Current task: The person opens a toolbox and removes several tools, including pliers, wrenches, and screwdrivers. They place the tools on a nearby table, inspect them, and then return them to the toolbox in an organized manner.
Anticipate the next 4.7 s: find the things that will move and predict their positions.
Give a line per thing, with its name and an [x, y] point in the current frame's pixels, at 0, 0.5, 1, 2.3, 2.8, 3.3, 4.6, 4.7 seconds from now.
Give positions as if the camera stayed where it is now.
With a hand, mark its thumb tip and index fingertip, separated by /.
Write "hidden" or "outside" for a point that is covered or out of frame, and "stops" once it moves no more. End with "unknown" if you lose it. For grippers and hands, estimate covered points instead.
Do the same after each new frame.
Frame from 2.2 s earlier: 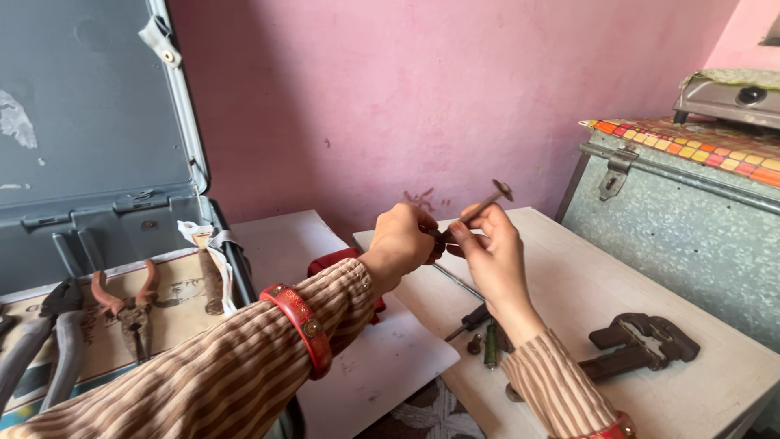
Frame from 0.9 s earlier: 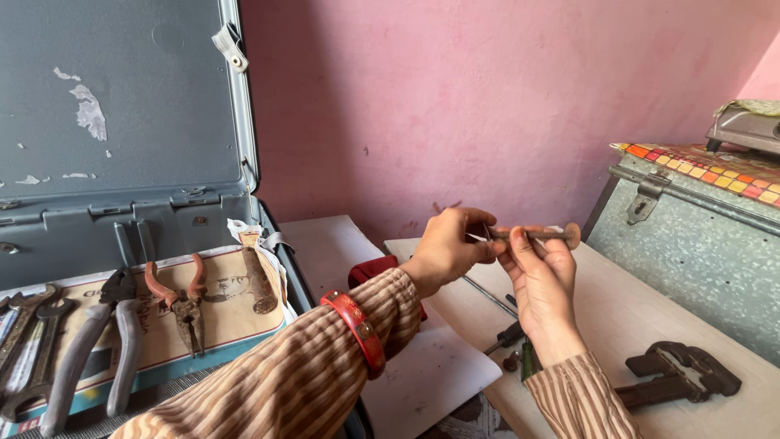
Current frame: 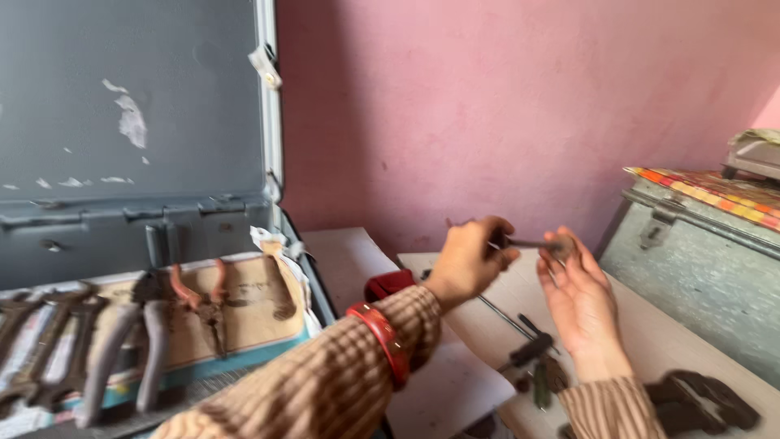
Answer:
long rusty bolt with round head: [530, 244] [534, 253] [533, 265] [534, 262] [546, 260] [546, 264] stops
rusty round washer nut: [501, 241] [505, 245] [513, 253] [500, 257] [522, 256] hidden [515, 261] [514, 258]
left hand: [516, 253]/[509, 235] [525, 258]/[511, 235] [544, 262]/[528, 230] [514, 236]/[503, 246] [535, 269]/[529, 239] [535, 255]/[526, 241] [534, 264]/[507, 264] [536, 276]/[523, 244]
right hand: [583, 254]/[569, 236] [570, 263]/[557, 257] [563, 272]/[544, 281] [558, 263]/[563, 261] [570, 256]/[572, 261] [565, 259]/[570, 264] stops

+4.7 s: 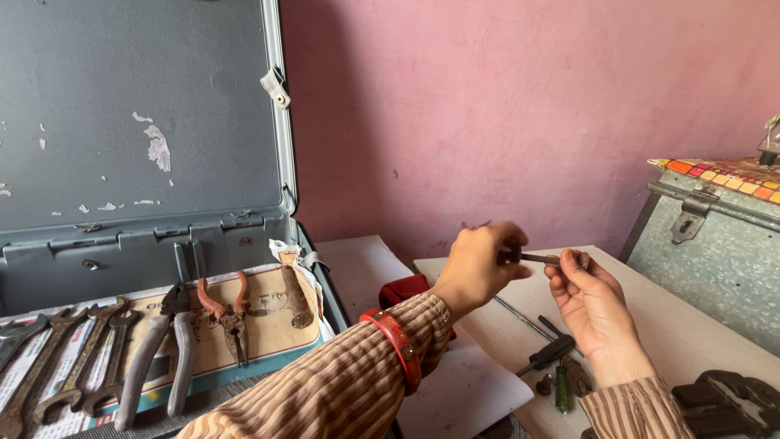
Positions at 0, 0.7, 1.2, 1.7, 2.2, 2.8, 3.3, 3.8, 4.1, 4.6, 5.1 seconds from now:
long rusty bolt with round head: [545, 259] [550, 257] [556, 256] [549, 257] [543, 259] [540, 258] [534, 252] [520, 257] [521, 261] [530, 267] [531, 265]
rusty round washer nut: [514, 254] [521, 252] [520, 255] [520, 257] [518, 256] [517, 255] [512, 241] [506, 242] [508, 247] [524, 241] [525, 242]
left hand: [537, 271]/[523, 240] [551, 264]/[527, 228] [543, 251]/[507, 215] [537, 250]/[525, 255] [543, 273]/[512, 235] [551, 267]/[523, 225] [521, 237]/[502, 226] [520, 244]/[503, 221] [517, 243]/[490, 209] [532, 258]/[505, 196] [533, 259]/[516, 226]
right hand: [569, 255]/[572, 260] [577, 255]/[579, 259] [578, 252]/[580, 256] [573, 253]/[579, 257] [568, 255]/[575, 260] [565, 253]/[569, 258] [556, 258]/[555, 257] [535, 264]/[526, 267] [523, 267]/[522, 267] [542, 256]/[521, 273] [543, 255]/[522, 265]

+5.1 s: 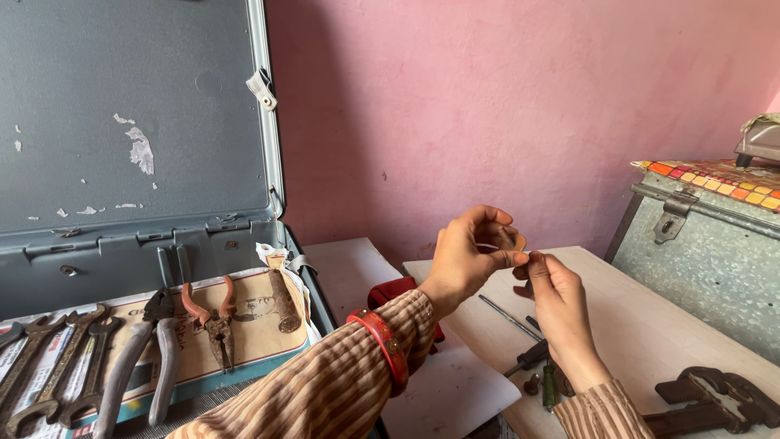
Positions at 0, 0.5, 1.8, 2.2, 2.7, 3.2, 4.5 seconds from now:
long rusty bolt with round head: [522, 263] [521, 260] [506, 276] [501, 288] [507, 297] [499, 283] [505, 253]
rusty round washer nut: [516, 241] [511, 237] [511, 247] [509, 254] [516, 264] [507, 255] [504, 247]
left hand: [524, 258]/[507, 225] [518, 249]/[497, 209] [523, 245]/[516, 238] [521, 252]/[514, 246] [525, 258]/[515, 249] [515, 240]/[510, 238] [509, 242]/[481, 216]
right hand: [534, 254]/[513, 263] [528, 264]/[513, 262] [522, 260]/[502, 242] [506, 274]/[503, 248] [504, 281]/[507, 252] [507, 273]/[491, 268] [520, 266]/[500, 266]

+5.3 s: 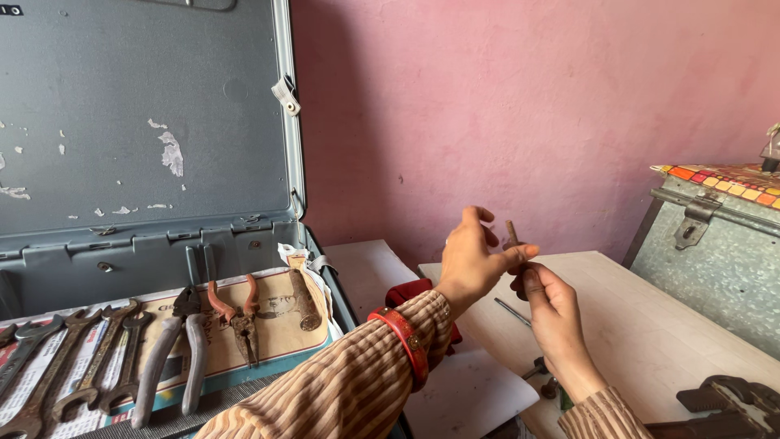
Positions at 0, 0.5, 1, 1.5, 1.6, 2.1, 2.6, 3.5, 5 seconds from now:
long rusty bolt with round head: [518, 256] [527, 253] [535, 252] [539, 251] [523, 249] [526, 250] [521, 251] [548, 245] [528, 246]
rusty round washer nut: [516, 248] [525, 246] [532, 246] [536, 244] [521, 246] [525, 248] [520, 246] [549, 241] [528, 243]
left hand: [531, 256]/[484, 224] [533, 255]/[487, 217] [524, 242]/[483, 213] [522, 240]/[490, 217] [539, 262]/[500, 232] [541, 254]/[500, 226] [533, 253]/[518, 219] [523, 239]/[487, 208] [546, 255]/[506, 223]
right hand: [529, 272]/[511, 274] [534, 270]/[516, 271] [535, 267]/[519, 267] [543, 269]/[527, 266] [533, 271]/[518, 273] [533, 269]/[518, 269] [528, 271]/[513, 265] [547, 263]/[529, 263] [534, 263]/[529, 255]

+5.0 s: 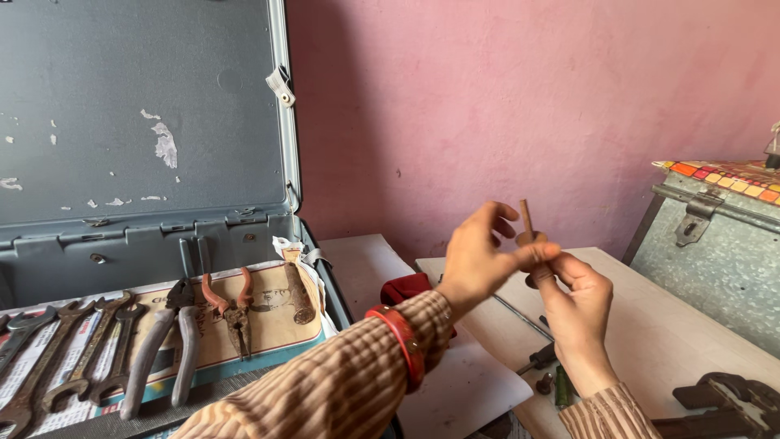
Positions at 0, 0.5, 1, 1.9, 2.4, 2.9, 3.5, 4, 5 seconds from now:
long rusty bolt with round head: [531, 241] [521, 241] [521, 240] [542, 272] [536, 272] [514, 250] [522, 259] [531, 262] [532, 263]
rusty round washer nut: [531, 239] [520, 240] [525, 242] [531, 261] [525, 262] [502, 243] [508, 252] [513, 261] [520, 261]
left hand: [549, 251]/[509, 218] [546, 245]/[511, 238] [524, 229]/[512, 240] [524, 246]/[515, 244] [516, 245]/[511, 244] [486, 226]/[485, 224] [527, 273]/[519, 249] [529, 278]/[508, 264] [526, 271]/[533, 250]
right hand: [537, 259]/[532, 251] [527, 264]/[530, 255] [530, 259]/[530, 248] [521, 273]/[528, 252] [513, 273]/[531, 250] [534, 269]/[538, 248] [540, 271]/[531, 254] [552, 265]/[545, 246] [544, 264]/[539, 248]

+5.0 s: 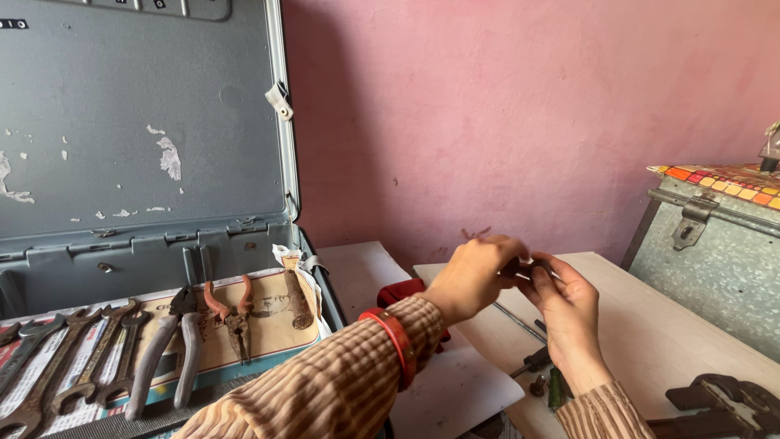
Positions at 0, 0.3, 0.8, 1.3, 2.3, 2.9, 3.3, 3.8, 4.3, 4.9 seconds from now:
left hand: [518, 277]/[524, 256] [519, 267]/[503, 269] [527, 288]/[518, 259] [531, 263]/[502, 233] [524, 285]/[509, 262] [521, 271]/[502, 268] [516, 275]/[500, 278] [520, 289]/[513, 259] [519, 280]/[511, 261] [514, 266]/[499, 277]

